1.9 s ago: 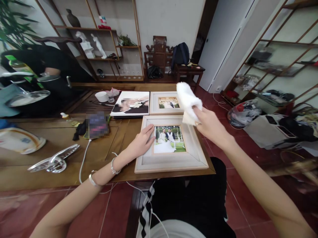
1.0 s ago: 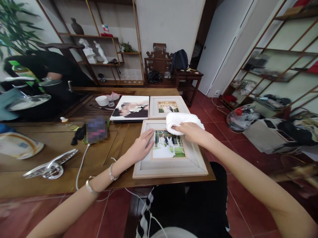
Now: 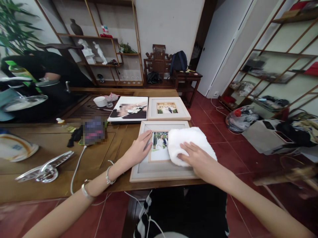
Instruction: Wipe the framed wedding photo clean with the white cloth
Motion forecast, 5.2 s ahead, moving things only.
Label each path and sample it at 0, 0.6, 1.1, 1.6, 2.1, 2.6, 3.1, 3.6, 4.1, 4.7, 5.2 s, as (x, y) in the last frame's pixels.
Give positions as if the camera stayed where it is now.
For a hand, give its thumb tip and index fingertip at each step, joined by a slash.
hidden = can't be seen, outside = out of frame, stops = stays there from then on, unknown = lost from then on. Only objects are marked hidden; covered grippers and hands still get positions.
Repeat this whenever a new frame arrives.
white cloth: (190, 145) (187, 133) (192, 151) (183, 167) (186, 167) (158, 170) (178, 163) (188, 111) (186, 148) (178, 124) (181, 165)
right hand: (195, 161)/(177, 155) (189, 145)/(176, 134) (195, 170)/(177, 160) (179, 193)/(163, 178) (182, 186)/(168, 177) (138, 185)/(140, 184) (178, 181)/(162, 177) (188, 125)/(175, 121) (191, 164)/(172, 160) (179, 138)/(165, 128) (195, 185)/(166, 181)

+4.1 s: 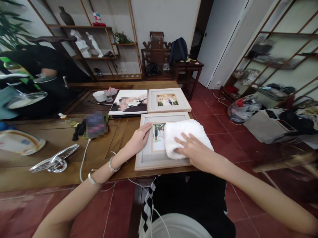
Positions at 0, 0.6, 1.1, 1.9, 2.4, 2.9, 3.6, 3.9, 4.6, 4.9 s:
white cloth: (187, 138) (178, 115) (182, 154) (176, 139) (177, 127) (163, 118) (170, 149) (192, 144) (154, 118) (173, 117)
left hand: (150, 131)/(155, 126) (154, 133)/(154, 126) (152, 132)/(155, 125) (151, 132)/(155, 126) (151, 132)/(155, 126) (151, 130)/(149, 117) (152, 131)/(152, 121) (154, 135)/(156, 127) (154, 136)/(156, 134) (155, 135)/(158, 129)
right hand: (192, 152)/(174, 150) (180, 129)/(166, 120) (195, 171)/(168, 169) (181, 154)/(162, 151) (181, 142)/(162, 134) (158, 131)/(150, 131) (178, 165)/(160, 169) (209, 142)/(195, 146) (152, 128)/(143, 126) (173, 125)/(160, 124)

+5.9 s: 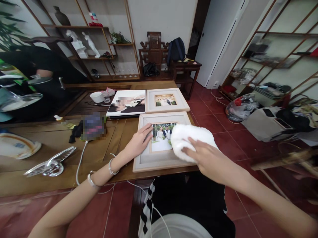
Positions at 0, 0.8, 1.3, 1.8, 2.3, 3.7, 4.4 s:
white cloth: (192, 142) (190, 139) (187, 126) (184, 130) (183, 138) (172, 117) (175, 133)
right hand: (205, 159)/(180, 150) (190, 150)/(175, 145) (190, 140)/(176, 129) (186, 143)/(170, 139) (184, 154)/(166, 143) (170, 129)/(158, 125) (176, 146)/(161, 140)

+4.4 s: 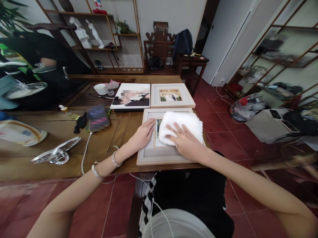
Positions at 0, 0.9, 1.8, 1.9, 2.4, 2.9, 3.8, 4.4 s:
white cloth: (180, 129) (165, 144) (207, 143) (204, 140) (183, 88) (168, 113) (192, 114) (206, 153)
left hand: (154, 128)/(158, 121) (150, 121)/(155, 115) (155, 127)/(158, 121) (156, 128)/(158, 121) stops
right hand: (181, 143)/(165, 136) (160, 164)/(149, 160) (211, 164)/(192, 160) (216, 157)/(197, 152) (189, 107)/(176, 105) (170, 119)/(158, 119) (193, 123)/(181, 121) (218, 173)/(190, 165)

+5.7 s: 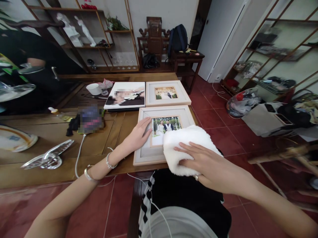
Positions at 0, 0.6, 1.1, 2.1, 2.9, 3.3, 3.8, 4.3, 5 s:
white cloth: (190, 150) (179, 110) (189, 153) (182, 149) (172, 123) (174, 140) (164, 112) (164, 135) (202, 136)
left hand: (152, 129)/(153, 119) (152, 128)/(153, 120) (152, 129)/(153, 120) (150, 128)/(153, 119) (150, 127)/(153, 119) (150, 127)/(154, 119) (149, 124)/(148, 111) (147, 127)/(150, 113) (151, 127)/(152, 119)
right hand: (199, 171)/(176, 166) (176, 122)/(164, 115) (195, 176)/(172, 170) (185, 167)/(170, 167) (178, 133)/(159, 134) (188, 154)/(162, 153) (163, 124)/(151, 121) (159, 153)/(149, 150) (206, 153)/(187, 153)

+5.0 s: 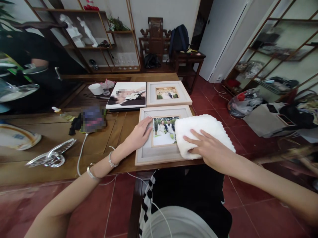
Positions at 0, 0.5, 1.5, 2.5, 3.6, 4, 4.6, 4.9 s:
white cloth: (203, 136) (196, 125) (230, 109) (186, 109) (192, 107) (195, 117) (204, 142) (198, 127)
right hand: (207, 153)/(187, 153) (203, 137)/(193, 134) (237, 93)/(242, 96) (189, 119)/(179, 119) (189, 114)/(183, 120) (194, 126)/(188, 131) (206, 157)/(195, 159) (197, 138)/(188, 138)

